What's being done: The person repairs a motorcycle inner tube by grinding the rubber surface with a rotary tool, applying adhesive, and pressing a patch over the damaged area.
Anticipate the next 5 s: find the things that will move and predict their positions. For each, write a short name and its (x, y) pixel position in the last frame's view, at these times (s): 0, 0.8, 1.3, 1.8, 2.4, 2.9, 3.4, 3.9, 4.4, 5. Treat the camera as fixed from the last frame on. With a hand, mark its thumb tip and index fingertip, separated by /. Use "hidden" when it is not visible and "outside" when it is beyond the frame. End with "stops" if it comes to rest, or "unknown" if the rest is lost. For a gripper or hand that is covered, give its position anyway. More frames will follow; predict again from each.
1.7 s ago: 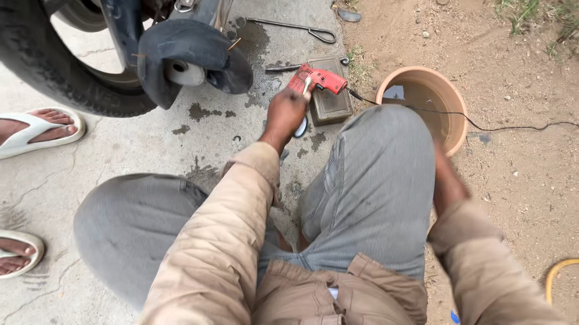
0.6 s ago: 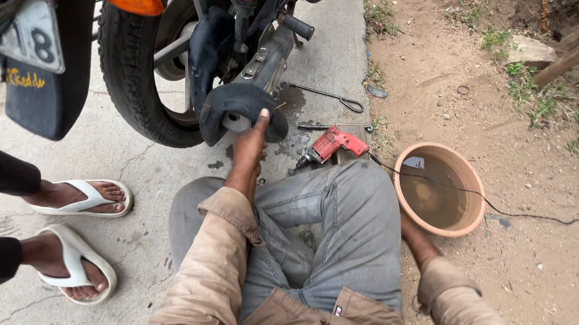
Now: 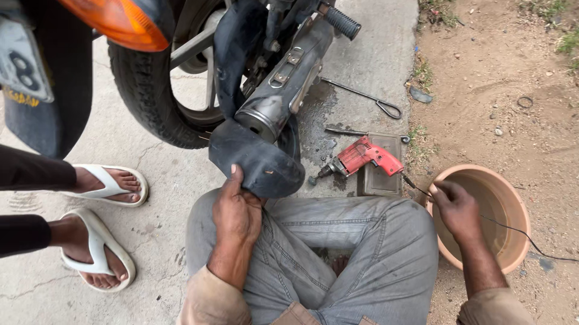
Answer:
black rubber inner tube: (253, 159) (249, 164) (243, 170) (253, 170) (250, 172) (240, 164) (246, 167) (246, 163) stops
red electric drill with grinding wheel: (362, 156) (362, 156) (362, 156) (362, 156) (342, 153) (438, 207) (343, 247) (326, 238) (331, 236) (327, 233)
thin wooden marker stick: (300, 140) (281, 186) (277, 186) hidden hidden hidden hidden hidden hidden hidden
left hand: (234, 168)/(252, 160) (234, 183)/(250, 185) (235, 189)/(253, 189) (238, 181)/(261, 179) (231, 179)/(251, 176) (245, 185)/(250, 173) (232, 186)/(248, 185) (237, 184)/(255, 185) (240, 183)/(258, 183) (243, 183)/(262, 184)
right hand: (430, 189)/(432, 183) (293, 196)/(298, 182) (280, 185)/(282, 184) (347, 178)/(351, 176) (359, 158)/(365, 160) (430, 248)/(422, 220) (384, 266)/(352, 284) (362, 248)/(338, 272) stops

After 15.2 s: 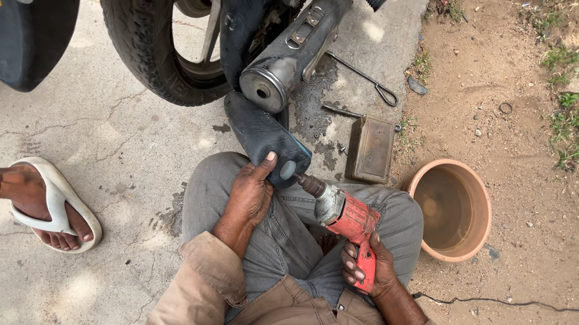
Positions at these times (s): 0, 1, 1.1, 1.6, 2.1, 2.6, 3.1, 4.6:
black rubber inner tube: (261, 134) (266, 137) (265, 136) (265, 136) (264, 135) (262, 135) (265, 138) (251, 144)
red electric drill with grinding wheel: (348, 218) (352, 221) (353, 220) (346, 217) (351, 214) (352, 219) (347, 217) (380, 206)
left hand: (269, 154)/(281, 157) (271, 153)/(282, 153) (270, 154)/(282, 154) (270, 154)/(281, 157) (270, 153)/(282, 155) (268, 153)/(280, 158) (268, 155)/(280, 157) (249, 151)/(255, 148)
right hand: (379, 231)/(353, 252) (383, 235)/(359, 255) (383, 235)/(360, 255) (377, 232)/(353, 253) (380, 230)/(356, 250) (381, 233)/(357, 254) (377, 229)/(351, 249) (406, 230)/(376, 236)

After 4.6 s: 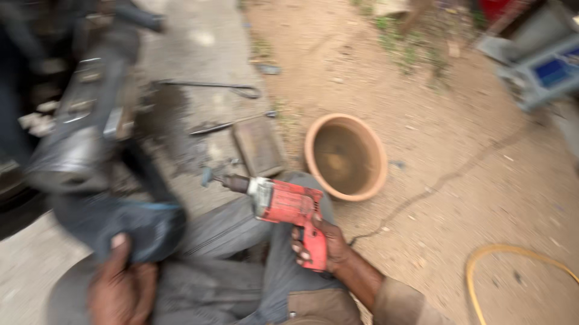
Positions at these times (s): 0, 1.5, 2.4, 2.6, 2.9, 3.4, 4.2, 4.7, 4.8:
black rubber inner tube: (122, 224) (193, 199) (159, 218) (165, 215) (165, 219) (168, 214) (170, 204) stops
brown translucent lidded toolbox: (259, 147) (259, 147) (259, 147) (265, 141) (265, 140) (283, 142) stops
red and white adhesive tube: hidden hidden hidden hidden (262, 143) (262, 143) (280, 124) (237, 225) (237, 226)
left hand: (120, 234)/(134, 222) (209, 207)/(217, 199) (169, 231)/(188, 220) (180, 227)/(193, 217) (184, 227)/(195, 224) (179, 230)/(191, 214) (204, 222)/(207, 223) (219, 228)/(211, 208) (217, 229)/(209, 209)
right hand: (316, 212)/(297, 231) (318, 238)/(323, 230) (303, 164)/(310, 159) (262, 160)/(287, 135) (273, 151)/(280, 124) (277, 147)/(280, 144) (299, 134)/(301, 127) (271, 211)/(269, 206) (271, 206)/(278, 212)

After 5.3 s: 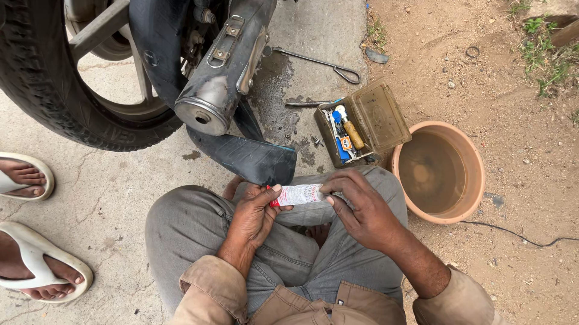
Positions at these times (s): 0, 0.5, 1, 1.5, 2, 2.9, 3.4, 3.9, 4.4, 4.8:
red and white adhesive tube: (297, 194) (295, 195) (298, 207) (334, 152) (315, 132) (314, 144) (313, 137) (318, 141) (334, 129) (272, 194)
left hand: (276, 185)/(279, 174) (275, 186)/(277, 174) (281, 192)/(275, 168) (258, 168)/(268, 162) (255, 165)/(273, 168) (252, 169)/(274, 172) (255, 169)/(271, 177) (253, 169)/(271, 178) (255, 169)/(275, 165) (290, 193)/(266, 166)
right hand: (328, 201)/(327, 188) (322, 205)/(324, 190) (302, 195)/(301, 210) (333, 155)/(326, 155) (309, 133)/(306, 142) (309, 144)/(304, 143) (308, 136)/(304, 137) (312, 140)/(308, 146) (352, 119)/(331, 128) (301, 183)/(273, 206)

